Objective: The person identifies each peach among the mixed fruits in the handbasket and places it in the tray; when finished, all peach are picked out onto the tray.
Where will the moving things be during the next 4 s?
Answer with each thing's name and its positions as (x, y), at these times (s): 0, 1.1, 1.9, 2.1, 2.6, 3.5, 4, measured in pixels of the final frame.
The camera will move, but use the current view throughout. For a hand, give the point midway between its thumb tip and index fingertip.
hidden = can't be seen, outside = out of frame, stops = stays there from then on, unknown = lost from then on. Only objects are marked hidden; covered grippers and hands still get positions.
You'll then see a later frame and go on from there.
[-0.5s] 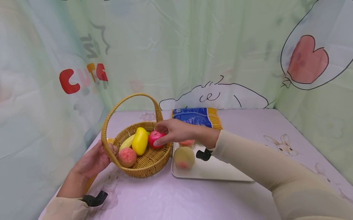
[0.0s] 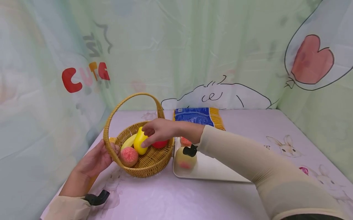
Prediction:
pink and cream peach: (129, 156) (129, 156) (130, 158) (130, 158) (131, 152) (141, 143) (151, 140)
right hand: (151, 137) (135, 146) (135, 160) (136, 160) (137, 154) (144, 142) (155, 138)

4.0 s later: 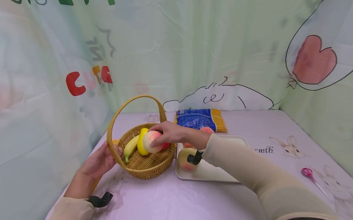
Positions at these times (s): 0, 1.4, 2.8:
pink and cream peach: (153, 142) (194, 137) (208, 152)
right hand: (157, 140) (199, 136) (212, 148)

